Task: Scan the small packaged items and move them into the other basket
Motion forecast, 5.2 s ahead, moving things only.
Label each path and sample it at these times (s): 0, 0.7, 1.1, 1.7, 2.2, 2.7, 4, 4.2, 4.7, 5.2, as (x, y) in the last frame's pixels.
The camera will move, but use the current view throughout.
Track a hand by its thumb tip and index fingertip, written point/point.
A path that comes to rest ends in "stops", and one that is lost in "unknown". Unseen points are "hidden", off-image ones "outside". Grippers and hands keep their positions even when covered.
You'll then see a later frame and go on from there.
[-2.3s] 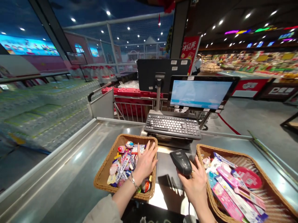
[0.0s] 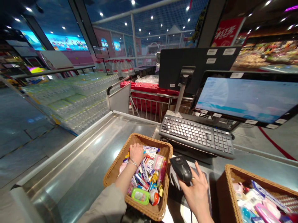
black handheld barcode scanner: (181, 168) (181, 174) (184, 178) (192, 181) (195, 183) (195, 184) (206, 192) (207, 194) (209, 200) (216, 208)
blue and white candy egg: (145, 149) (147, 155) (153, 157) (168, 167) (170, 173) (166, 174) (175, 166) (179, 165) (184, 166) (191, 168)
left hand: (148, 151)/(142, 147) (149, 158)/(146, 148) (154, 159)/(152, 149) (172, 171)/(167, 157) (169, 180)/(171, 164) (165, 181)/(168, 164) (175, 175)/(177, 158) (177, 174)/(180, 157) (182, 173)/(187, 158) (187, 173)/(193, 160)
right hand: (178, 176)/(182, 169) (179, 183)/(181, 175) (182, 187)/(184, 179) (189, 191)/(193, 181) (191, 193)/(197, 182) (191, 194)/(196, 183) (204, 205)/(208, 192) (205, 206)/(209, 192) (209, 214)/(211, 197) outside/(217, 208)

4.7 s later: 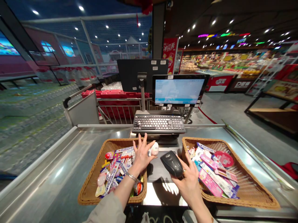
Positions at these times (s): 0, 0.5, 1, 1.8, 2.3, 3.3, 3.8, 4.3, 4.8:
black handheld barcode scanner: (172, 164) (175, 166) (179, 167) (178, 166) (182, 166) (205, 166) (219, 170) (234, 173) (201, 159)
blue and white candy egg: (154, 149) (157, 148) (160, 147) (159, 147) (161, 145) (181, 150) (192, 152) (213, 149) (213, 149)
left hand: (154, 156)/(155, 142) (157, 154)/(159, 142) (159, 153)/(162, 141) (159, 153)/(161, 140) (162, 152)/(165, 139) unknown
right hand: (173, 173)/(172, 161) (177, 175)/(176, 166) (181, 176)/(181, 162) (181, 176)/(180, 161) (183, 175)/(183, 161) (202, 173)/(206, 164) unknown

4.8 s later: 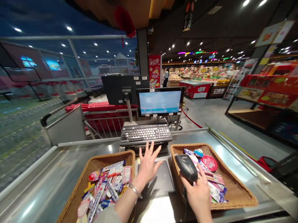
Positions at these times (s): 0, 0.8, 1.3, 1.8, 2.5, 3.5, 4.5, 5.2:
black handheld barcode scanner: (186, 167) (151, 169) (144, 172) (142, 172) (145, 171) (146, 172) (145, 173) (143, 175)
slim white and blue candy box: hidden hidden (113, 182) (113, 182) (113, 182) (112, 183) (111, 184) (119, 170)
left hand: (159, 160)/(161, 147) (129, 176)/(127, 161) (113, 185)/(109, 171) (106, 195)/(110, 181) (110, 185)/(111, 188) (101, 188)/(105, 180) (107, 189)/(108, 184) (114, 176)/(113, 173)
right hand: (183, 175)/(184, 170) (148, 180)/(150, 173) (141, 182)/(143, 176) (139, 181)/(141, 177) (142, 180)/(144, 176) (143, 182)/(146, 176) (144, 183)/(145, 178) (143, 185)/(143, 179)

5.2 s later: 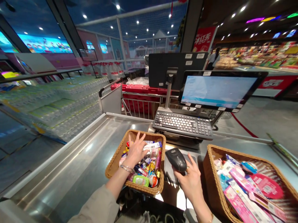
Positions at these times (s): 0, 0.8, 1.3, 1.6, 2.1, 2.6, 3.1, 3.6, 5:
black handheld barcode scanner: (176, 160) (188, 165) (192, 168) (192, 168) (193, 169) (200, 170) (215, 176) (239, 186) (233, 179)
slim white and blue candy box: (153, 146) (171, 144) (177, 144) (178, 144) (178, 143) (184, 144) (196, 146) (210, 153) (235, 176)
left hand: (148, 150)/(147, 147) (165, 147)/(165, 145) (171, 146)/(170, 144) (172, 146)/(172, 144) (173, 146)/(172, 143) (178, 146)/(177, 143) (190, 148)/(190, 145) (204, 153)/(203, 150) (199, 156)/(207, 146)
right hand: (175, 168)/(176, 164) (187, 174)/(188, 166) (192, 177)/(192, 169) (193, 177)/(193, 169) (195, 178)/(194, 168) (200, 180)/(203, 166) (215, 187)/(217, 175) (234, 194)/(239, 187) (226, 186)/(228, 179)

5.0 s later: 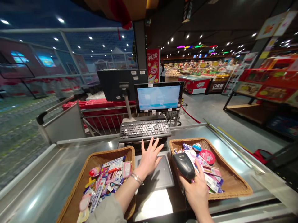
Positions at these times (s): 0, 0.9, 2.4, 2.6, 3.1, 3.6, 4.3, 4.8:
black handheld barcode scanner: (184, 165) (150, 169) (145, 169) (145, 169) (146, 170) (146, 171) (142, 173) (142, 172)
slim pink candy box with barcode: hidden hidden (115, 176) (115, 176) (113, 176) (107, 177) (107, 179) (111, 172)
left hand: (161, 157)/(164, 145) (128, 173)/(129, 159) (115, 178)/(110, 174) (117, 175)/(109, 173) (112, 178)/(107, 174) (105, 182)/(102, 176) (100, 185)/(100, 179) (103, 179)/(102, 172)
right hand: (180, 174)/(182, 167) (148, 179)/(149, 172) (144, 179)/(145, 173) (144, 179)/(145, 174) (145, 179)/(146, 173) (144, 181)/(145, 174) (143, 182)/(142, 176) (143, 181)/(142, 174)

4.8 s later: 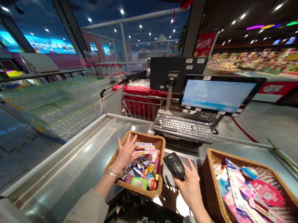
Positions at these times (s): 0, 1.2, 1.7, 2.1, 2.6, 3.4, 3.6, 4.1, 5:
black handheld barcode scanner: (174, 165) (173, 167) (173, 167) (174, 168) (182, 169) (202, 177) (209, 180) (238, 195) outside
slim pink candy box with barcode: (145, 151) (154, 148) (155, 147) (156, 147) (164, 147) (184, 150) (192, 153) (214, 162) (268, 197)
left hand: (138, 153)/(138, 148) (147, 150)/(147, 145) (148, 150)/(148, 144) (149, 150)/(149, 144) (156, 149)/(157, 143) (174, 150)/(175, 144) (181, 152)/(181, 146) (198, 158)/(201, 152) (239, 178)/(249, 165)
right hand: (174, 174)/(174, 166) (176, 177)/(173, 170) (176, 178)/(173, 168) (178, 179)/(174, 171) (186, 180)/(182, 169) (205, 188)/(204, 175) (212, 192)/(211, 179) (236, 205)/(246, 194) outside

